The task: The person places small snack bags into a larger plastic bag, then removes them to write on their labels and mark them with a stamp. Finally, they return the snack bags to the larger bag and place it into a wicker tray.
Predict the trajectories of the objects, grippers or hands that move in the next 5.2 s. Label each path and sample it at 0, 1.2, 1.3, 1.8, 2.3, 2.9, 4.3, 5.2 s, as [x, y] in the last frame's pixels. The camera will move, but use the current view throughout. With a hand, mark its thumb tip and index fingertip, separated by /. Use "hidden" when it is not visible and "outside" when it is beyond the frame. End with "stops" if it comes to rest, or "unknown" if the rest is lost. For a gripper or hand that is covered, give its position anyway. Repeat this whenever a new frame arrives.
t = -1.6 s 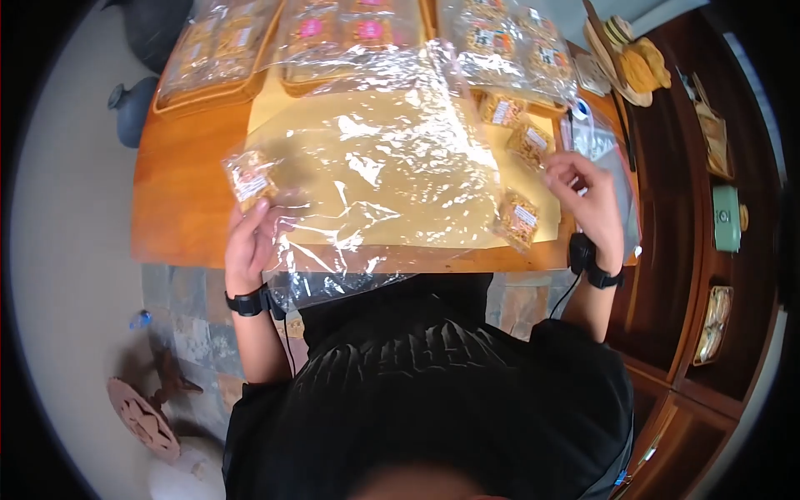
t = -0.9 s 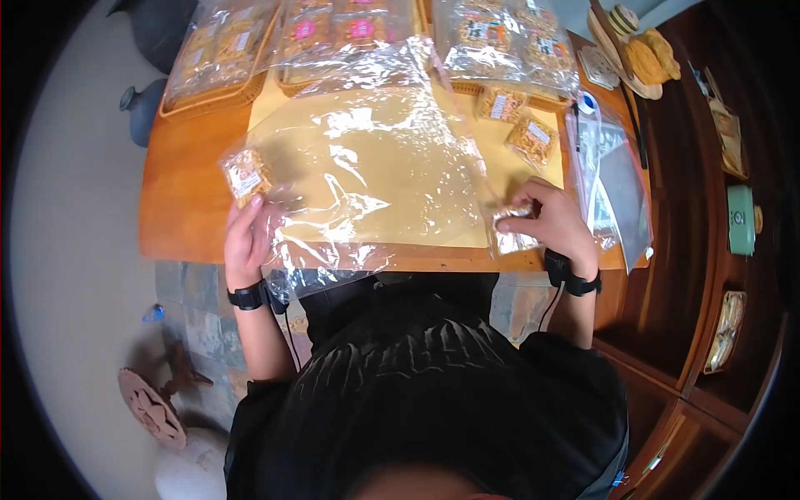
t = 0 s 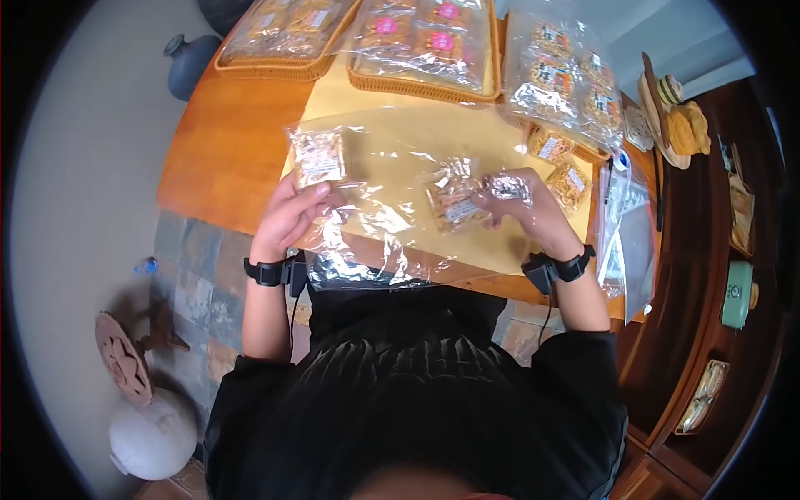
small snack packet: [319, 156] [304, 140] [305, 141] [310, 140] [311, 142] [333, 148] stops
small snack packet: [455, 200] [312, 207] [314, 207] [317, 209] [319, 210] [329, 218] stops
small snack packet: [568, 185] [566, 185] [567, 186] [553, 225] [550, 229] [415, 160] [393, 149] [395, 151]
small snack packet: [549, 145] [549, 145] [549, 145] [549, 145] [549, 145] [549, 145] [562, 172] [438, 220]
left hand: [323, 185]/[332, 160] [309, 176]/[309, 176] [309, 176]/[314, 170] [315, 180]/[326, 155] [316, 181]/[332, 158] [326, 178]/[343, 166] [321, 175]/[339, 158] [322, 172]/[345, 158]
right hand: [480, 192]/[485, 201] [567, 174]/[571, 160] [581, 185]/[594, 166] [563, 229]/[576, 195] [541, 227]/[548, 196] [441, 163]/[430, 140] [565, 169]/[573, 152] [444, 210]/[422, 184]

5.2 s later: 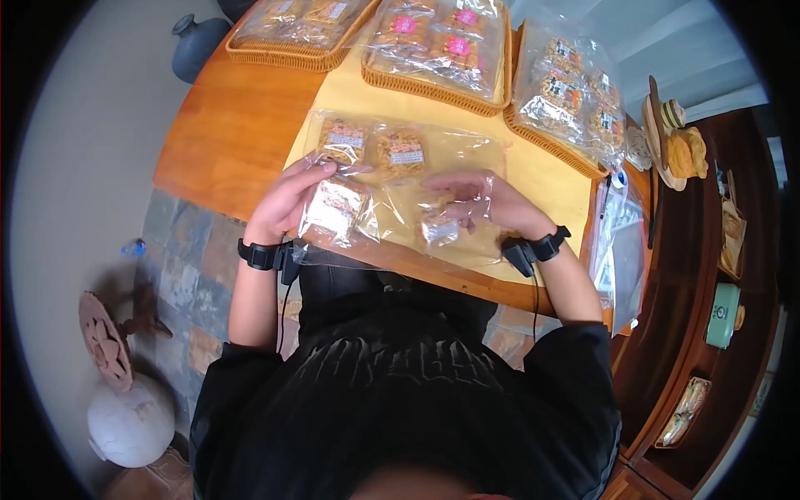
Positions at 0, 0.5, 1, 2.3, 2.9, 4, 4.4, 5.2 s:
large clear plastic bag: [402, 194] [405, 198] [404, 187] [417, 187] stops
small snack packet: [344, 140] [345, 140] [346, 142] [362, 139] stops
small snack packet: [335, 207] [335, 209] [339, 209] [353, 204] stops
small snack packet: [440, 222] [396, 225] [399, 222] [405, 216] stops
white label strip with roll: [609, 237] [609, 237] [609, 237] [609, 237] [603, 262] [606, 248] [607, 250] [607, 243]
small white sticker: hidden hidden hidden hidden hidden [647, 261] [634, 293] [560, 230]
left hand: [331, 164]/[354, 152] [337, 166]/[356, 153] [344, 177]/[343, 148] [532, 300]/[543, 287] [613, 264]/[604, 255] [609, 259]/[609, 251] [611, 266]/[602, 253] [403, 220]/[399, 160]
right hand: [449, 213]/[429, 186] [432, 229]/[409, 196] [529, 206]/[502, 194] [623, 273]/[622, 277] [594, 286]/[597, 296] [644, 266]/[645, 264] [629, 303]/[632, 297] [565, 235]/[570, 218]

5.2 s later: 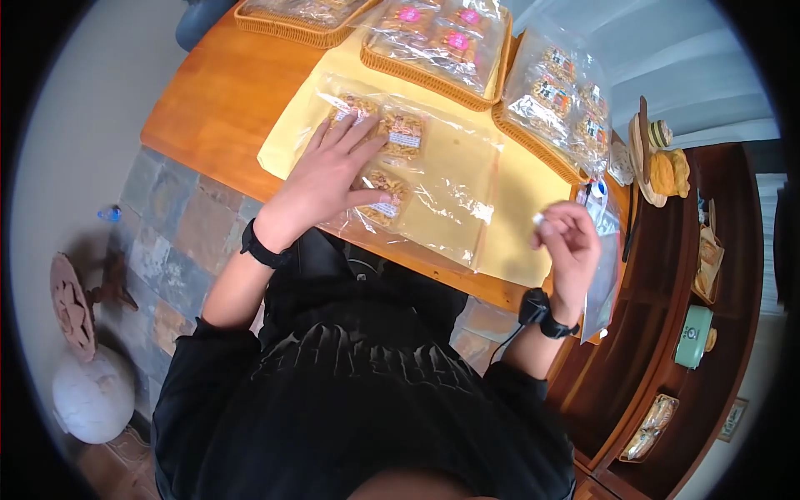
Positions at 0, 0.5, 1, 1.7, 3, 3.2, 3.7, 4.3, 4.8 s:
small white sticker: [539, 219] [388, 167] [384, 164] hidden [386, 170] stops
black pen: hidden hidden hidden hidden hidden [653, 187] [468, 239] [449, 150] [444, 157]
left hand: [382, 195]/[385, 136] [364, 223]/[375, 145] [377, 214]/[372, 148] [378, 192]/[371, 146] [373, 209]/[385, 189] [373, 209]/[383, 168] [403, 246]/[408, 221] [381, 216]/[386, 179] [380, 220]/[387, 189]
right hand: [543, 224]/[549, 209] [396, 170]/[401, 162] [390, 163]/[396, 152] [382, 163]/[397, 153] [601, 207]/[601, 209] [643, 218]/[643, 214] [404, 228]/[384, 201] [392, 150]/[403, 149] [391, 155]/[408, 162]

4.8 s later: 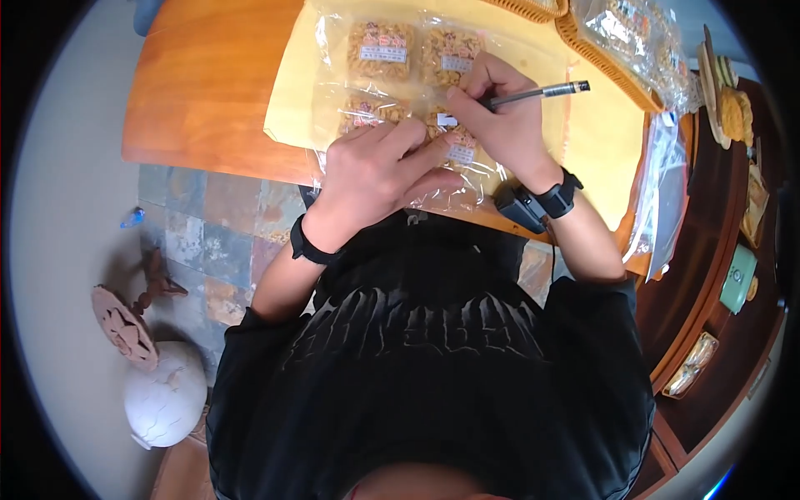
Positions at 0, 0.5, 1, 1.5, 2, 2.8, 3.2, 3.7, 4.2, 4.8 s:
black pen: [528, 95] [523, 106] [519, 102] [515, 104] [517, 104] [524, 102] [524, 102] [526, 102] [542, 99] [628, 157]
left hand: [449, 182]/[455, 143] [446, 183]/[447, 139] [445, 182]/[444, 139] [444, 183]/[439, 141] [444, 182]/[440, 140] [447, 183]/[445, 139] [447, 182]/[445, 138] [447, 183]/[445, 139] [446, 181]/[445, 139] [439, 164]/[437, 136]
right hand: [449, 93]/[475, 101] [450, 100]/[478, 106] [447, 97]/[471, 108] [444, 102]/[468, 111] [445, 101]/[468, 112] [452, 96]/[478, 108] [450, 100]/[478, 108] [455, 97]/[481, 109] [466, 92]/[490, 104] [543, 120]/[562, 123]

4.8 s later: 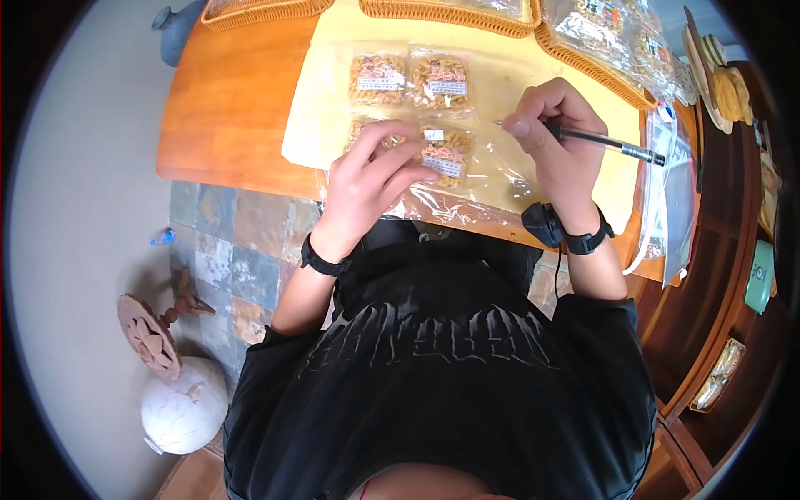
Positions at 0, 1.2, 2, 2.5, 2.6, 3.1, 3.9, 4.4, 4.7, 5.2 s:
black pen: [585, 137] [548, 210] [683, 173] [661, 130] stops
small red and gray stamp: hidden hidden hidden hidden hidden hidden [525, 222] [549, 133] [502, 112] [438, 130]
left hand: [427, 175]/[422, 150] [502, 156]/[498, 146] [417, 102]/[417, 72] [299, 115]/[296, 102] [294, 117]/[293, 104] [281, 122]/[283, 112] [446, 240]/[440, 211] [431, 185]/[429, 154] [433, 192]/[430, 159] [431, 190]/[420, 161]
right hand: [498, 120]/[519, 120] [530, 202]/[546, 196] [686, 183]/[689, 167] [664, 112]/[666, 125] [673, 106]/[673, 116] [695, 113]/[699, 115] [522, 221]/[526, 208] [575, 115]/[550, 111] [506, 106]/[500, 99] [434, 133]/[433, 124]

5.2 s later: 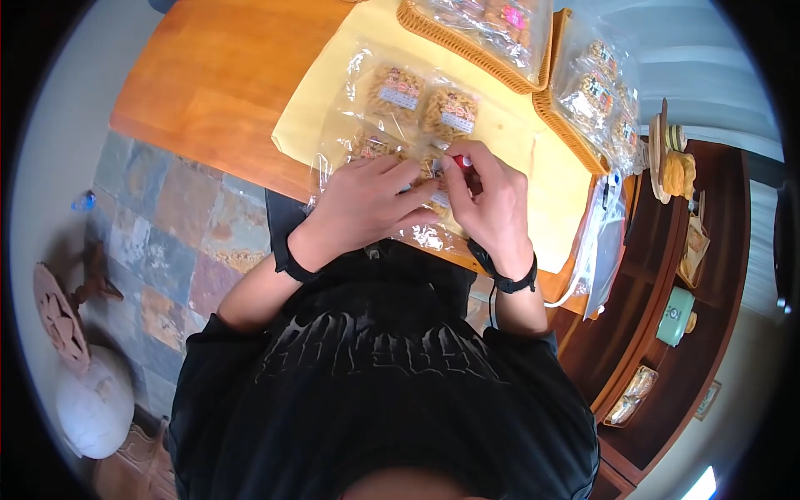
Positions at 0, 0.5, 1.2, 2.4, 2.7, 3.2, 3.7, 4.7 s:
small snack packet: [376, 152] [376, 152] [376, 152] [376, 152] [376, 152] [376, 152] [376, 152] [378, 179]
small red and gray stamp: [455, 164] [445, 164] [583, 216] [529, 254] [534, 255] [629, 188] hidden hidden
left hand: [430, 216]/[429, 187] [429, 216]/[432, 189] [426, 205]/[452, 171] [509, 265]/[526, 234] [515, 265]/[538, 233] [371, 134]/[372, 97] [290, 111]/[283, 88] [339, 123]/[345, 124]
right hand: [449, 165]/[452, 157] [445, 165]/[448, 158] [590, 213]/[594, 207] [527, 255]/[536, 246] [528, 257]/[537, 248] [627, 193]/[628, 184] [629, 192]/[633, 188] [541, 173]/[531, 155]

